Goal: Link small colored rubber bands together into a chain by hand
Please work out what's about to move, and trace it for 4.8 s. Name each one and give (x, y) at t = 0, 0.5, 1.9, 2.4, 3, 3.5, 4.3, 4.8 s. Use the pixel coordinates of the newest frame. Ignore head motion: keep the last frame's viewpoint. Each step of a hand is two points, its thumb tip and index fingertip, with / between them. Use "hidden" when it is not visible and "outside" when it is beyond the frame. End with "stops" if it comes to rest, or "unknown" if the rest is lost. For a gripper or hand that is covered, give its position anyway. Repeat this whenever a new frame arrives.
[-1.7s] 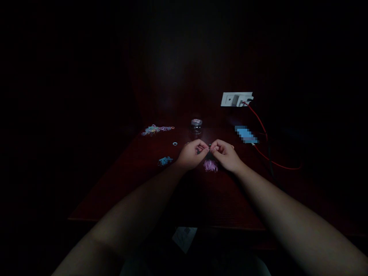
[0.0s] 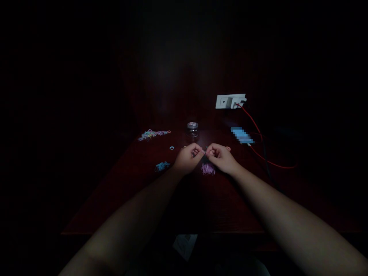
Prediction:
small yellow rubber band: (205, 153) (204, 153) (204, 152) (204, 152) (204, 152) (204, 151) (182, 162) (182, 164)
left hand: (204, 152)/(202, 154) (204, 152)/(202, 156) (202, 152)/(202, 152) (202, 152)/(202, 152) (202, 152)/(201, 152) (202, 152)/(201, 152) (180, 162)/(180, 163) (181, 167)/(182, 164)

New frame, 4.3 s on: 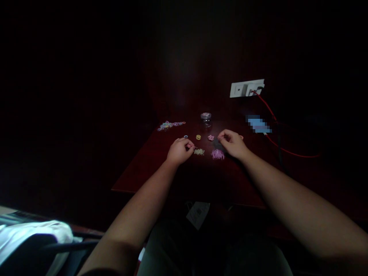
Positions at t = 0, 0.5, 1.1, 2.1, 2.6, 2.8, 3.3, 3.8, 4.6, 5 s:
small blue rubber band: hidden hidden hidden hidden hidden (163, 129) (211, 129) (213, 138) stops
left hand: (193, 147)/(193, 148) (193, 152)/(194, 150) (201, 155)/(199, 151) (170, 137)/(168, 136) (172, 134)/(168, 130) (171, 134)/(169, 131) (206, 132)/(208, 130) (209, 140)/(210, 135) (213, 142)/(213, 137) (212, 143)/(213, 137)

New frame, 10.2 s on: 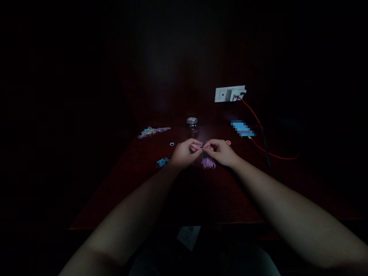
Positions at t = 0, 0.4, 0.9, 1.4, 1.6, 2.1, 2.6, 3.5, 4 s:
small blue rubber band: (202, 148) (203, 148) (203, 148) (203, 149) (203, 149) (203, 149) (202, 149) (156, 152) (160, 159)
left hand: (202, 151)/(202, 145) (201, 150)/(201, 146) (200, 149)/(200, 148) (199, 149)/(200, 149) (200, 149)/(200, 149) (199, 150)/(200, 149) (199, 149)/(200, 149) (154, 151)/(155, 151) (157, 158)/(157, 158)

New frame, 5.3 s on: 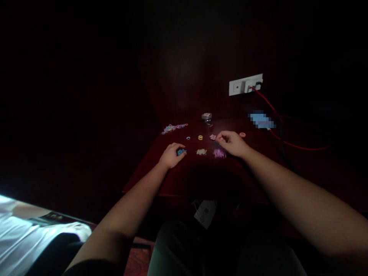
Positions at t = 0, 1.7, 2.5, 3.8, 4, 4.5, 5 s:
small purple rubber band: hidden hidden hidden (167, 132) (169, 133) (182, 129) (214, 134)
right hand: (216, 141)/(218, 143) (216, 141)/(218, 143) (216, 141)/(218, 143) (217, 141)/(219, 144) (217, 141)/(219, 144) (215, 141)/(218, 143) (216, 136)/(217, 135)

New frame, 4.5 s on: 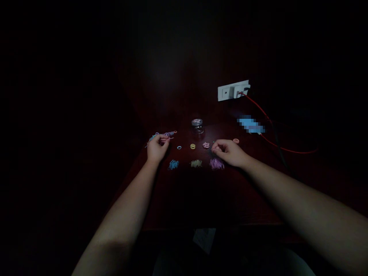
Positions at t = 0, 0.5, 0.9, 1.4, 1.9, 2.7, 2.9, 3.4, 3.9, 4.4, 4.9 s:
small purple rubber band: (171, 138) (209, 143) (212, 147) (212, 147) (212, 146) (211, 147) (213, 148) (213, 149) (215, 156) stops
left hand: (169, 140)/(168, 139) (208, 142)/(205, 141) (211, 148)/(209, 146) (208, 148)/(210, 145) (208, 150)/(209, 149) (210, 150)/(210, 150) (211, 151)/(211, 151) (212, 152)/(213, 152) (212, 156)/(214, 156) (212, 159)/(215, 159) (213, 159)/(215, 159)
right hand: (212, 151)/(214, 153) (213, 146)/(212, 144) (214, 146)/(215, 147) (215, 147)/(216, 148) (215, 147)/(216, 149) (214, 148)/(213, 148) (214, 148)/(215, 149) (218, 148)/(218, 150) (230, 135)/(228, 137) (260, 119)/(252, 126) (231, 133)/(228, 136)

